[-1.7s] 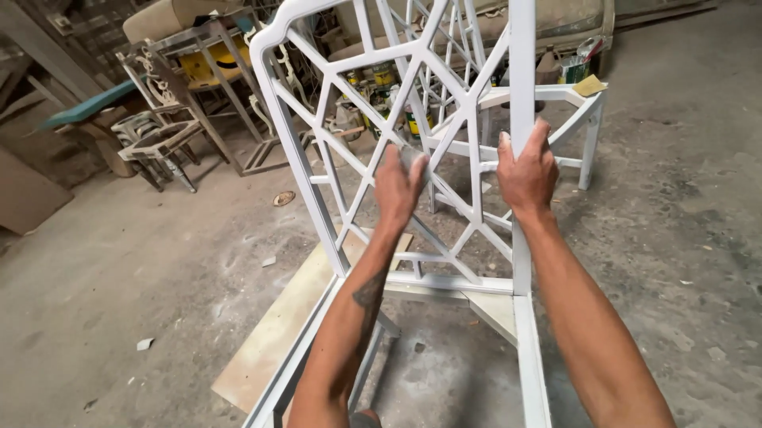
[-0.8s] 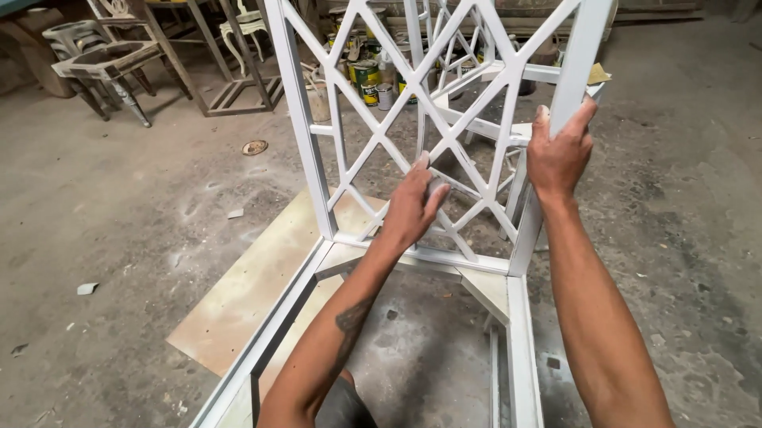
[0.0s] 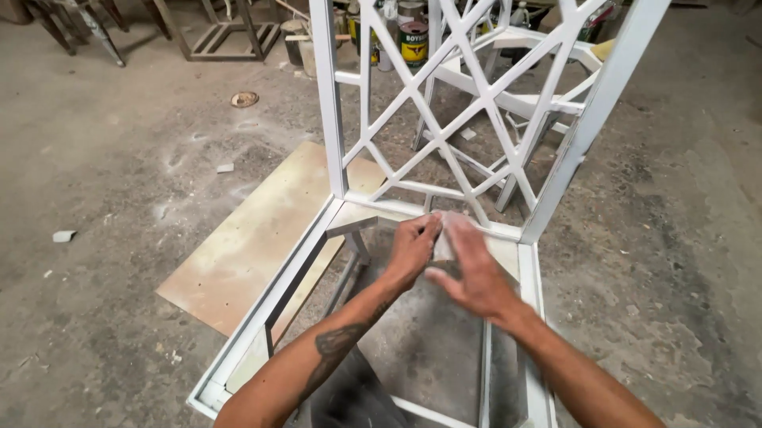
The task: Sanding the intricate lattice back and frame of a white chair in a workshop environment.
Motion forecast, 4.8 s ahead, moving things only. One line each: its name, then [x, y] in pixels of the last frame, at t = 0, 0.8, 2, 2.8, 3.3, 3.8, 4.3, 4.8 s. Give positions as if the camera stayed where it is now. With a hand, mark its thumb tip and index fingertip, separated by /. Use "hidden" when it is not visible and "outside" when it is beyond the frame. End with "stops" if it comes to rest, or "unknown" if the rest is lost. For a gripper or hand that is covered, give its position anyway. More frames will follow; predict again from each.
small grey sandpaper piece: [446, 235] [449, 162] [457, 169] [452, 163] [448, 148] [446, 172] [445, 152] [464, 161]
left hand: [437, 214]/[440, 238] [338, 235]/[326, 211] [333, 233]/[325, 212] [331, 232]/[323, 210] [332, 233]/[324, 210] stops
right hand: [434, 264]/[448, 214] [445, 179]/[447, 150] [433, 171]/[461, 171] [436, 156]/[452, 169] [432, 147]/[449, 159] [435, 157]/[444, 179] [429, 150]/[445, 171] [457, 160]/[458, 164]

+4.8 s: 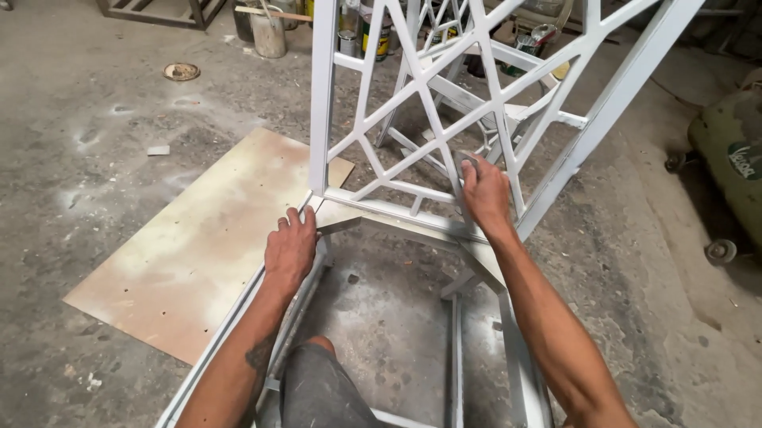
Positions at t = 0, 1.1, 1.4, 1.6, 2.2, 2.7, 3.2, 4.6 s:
small grey sandpaper piece: [467, 164] [462, 172] [465, 167] [464, 171] [460, 151] [487, 158] [521, 259] [471, 215]
left hand: [317, 236]/[306, 209] [313, 234]/[303, 209] [313, 236]/[303, 211] [313, 234]/[303, 210] [312, 235]/[303, 211] [363, 228]/[362, 205] [450, 178]/[450, 157] [472, 219]/[463, 207]
right hand: [462, 162]/[459, 166] [461, 175]/[461, 180] [469, 172]/[466, 179] [469, 175]/[465, 180] [460, 164]/[459, 172] [493, 164]/[486, 164] [530, 260]/[516, 249] [468, 242]/[465, 229]

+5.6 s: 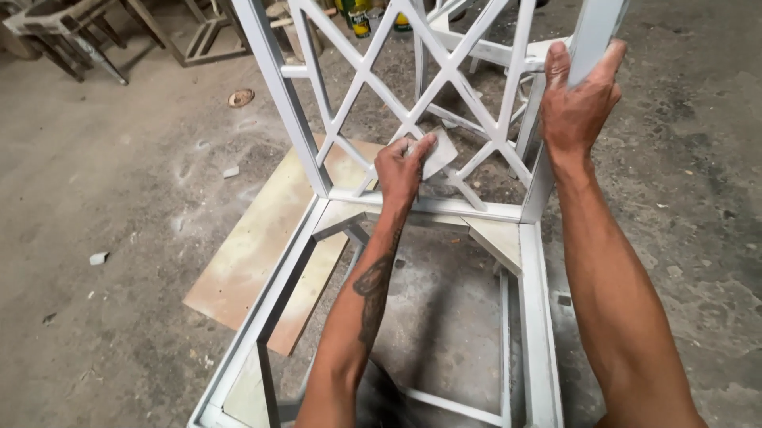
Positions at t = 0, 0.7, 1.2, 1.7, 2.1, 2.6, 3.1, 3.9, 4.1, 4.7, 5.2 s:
small grey sandpaper piece: [436, 152] [434, 157] [436, 163] [433, 154] [441, 174] [418, 211] [416, 143] [414, 128] [411, 131] [410, 134] [409, 125]
left hand: [432, 138]/[412, 166] [429, 135]/[404, 166] [434, 144]/[417, 173] [430, 145]/[420, 171] [440, 160]/[432, 186] [407, 209]/[404, 235] [310, 223]/[291, 214] [306, 224]/[291, 222] stops
right hand: [555, 43]/[591, 41] [555, 45]/[586, 51] [553, 45]/[583, 49] [552, 48]/[580, 48] [551, 46]/[584, 42] [477, 153]/[506, 137] [392, 147]/[410, 152] [399, 125]/[420, 147] [397, 131]/[420, 154] [392, 135]/[423, 157] [388, 129]/[420, 151]

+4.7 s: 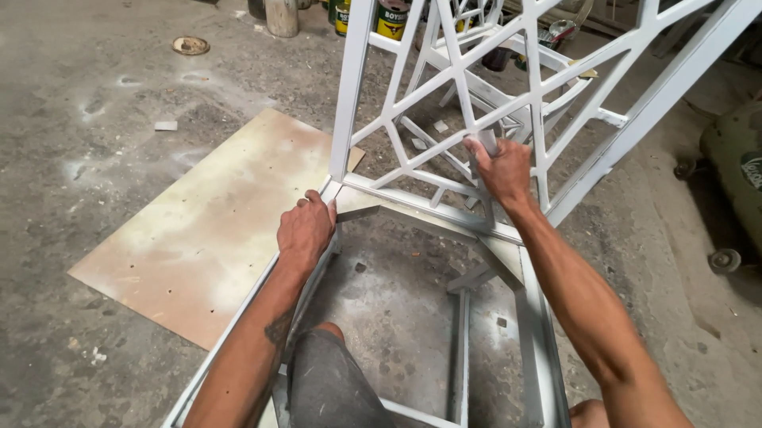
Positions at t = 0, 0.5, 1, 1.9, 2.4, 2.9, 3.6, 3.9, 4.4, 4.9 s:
small grey sandpaper piece: [482, 144] [488, 136] [483, 141] [452, 161] [445, 152] [449, 151] [425, 161] [424, 162] [455, 145] [403, 181]
left hand: [331, 205]/[307, 200] [329, 203]/[307, 197] [329, 203]/[307, 198] [328, 203]/[305, 198] [327, 204]/[305, 199] [327, 203]/[306, 199] [327, 204]/[307, 198] [328, 206]/[307, 200] [331, 204]/[310, 198] [398, 179]/[405, 173]
right hand: [464, 140]/[486, 168] [466, 133]/[488, 162] [462, 136]/[481, 162] [437, 165]/[456, 181] [432, 151]/[449, 172] [426, 153]/[444, 174] [418, 164]/[436, 176] [421, 162]/[441, 175] [436, 155]/[451, 171] [450, 195]/[442, 202]

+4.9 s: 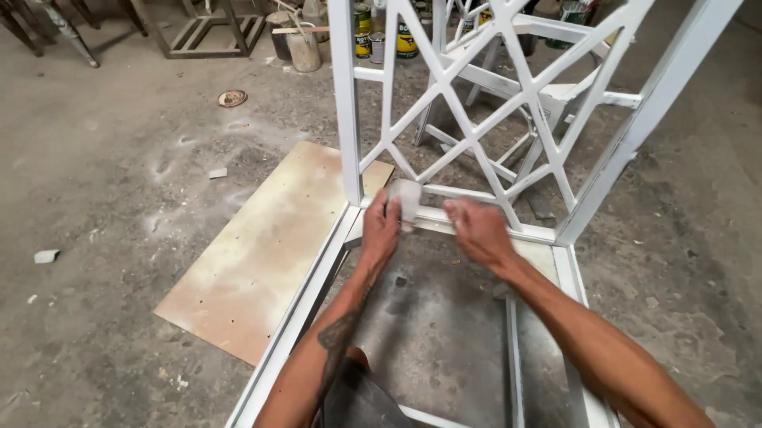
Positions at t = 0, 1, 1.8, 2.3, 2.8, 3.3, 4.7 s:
small grey sandpaper piece: [405, 200] [424, 170] [433, 169] [447, 150] [428, 165] [448, 148] [441, 166]
left hand: [398, 199]/[407, 191] [441, 174]/[411, 182] [450, 169]/[421, 184] [464, 158]/[438, 166] [449, 168]/[426, 177] [466, 154]/[434, 163] [440, 178]/[447, 157]
right hand: [452, 207]/[449, 214] [637, 83]/[691, 84] [636, 86]/[688, 86] [635, 87]/[686, 86] [634, 88]/[686, 87] [631, 89]/[686, 87] [638, 86]/[660, 93]

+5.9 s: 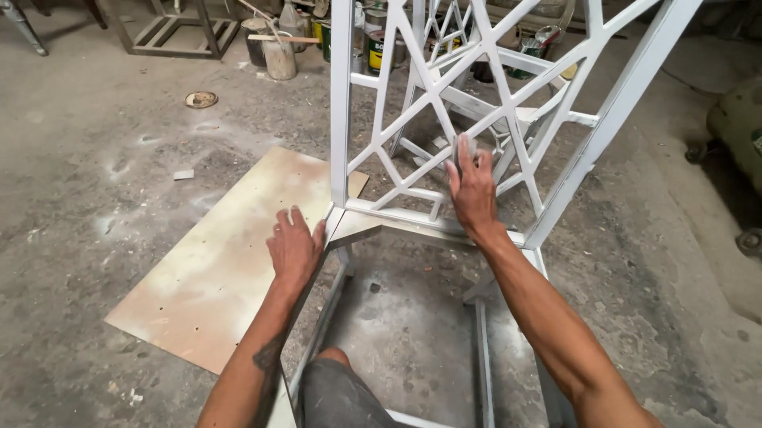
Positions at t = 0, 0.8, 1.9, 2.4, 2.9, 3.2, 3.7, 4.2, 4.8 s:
small grey sandpaper piece: [464, 147] [451, 160] [453, 141] [455, 143] [478, 121] [486, 118] [489, 119] [498, 120] [466, 138]
left hand: [324, 223]/[300, 212] [333, 232]/[312, 238] stops
right hand: [444, 166]/[458, 139] [439, 172]/[447, 150] [441, 154]/[451, 129] [448, 153]/[455, 126] [469, 146]/[469, 120] [476, 144]/[477, 117] [480, 149]/[477, 127] [480, 154]/[478, 123] [473, 159]/[462, 123]

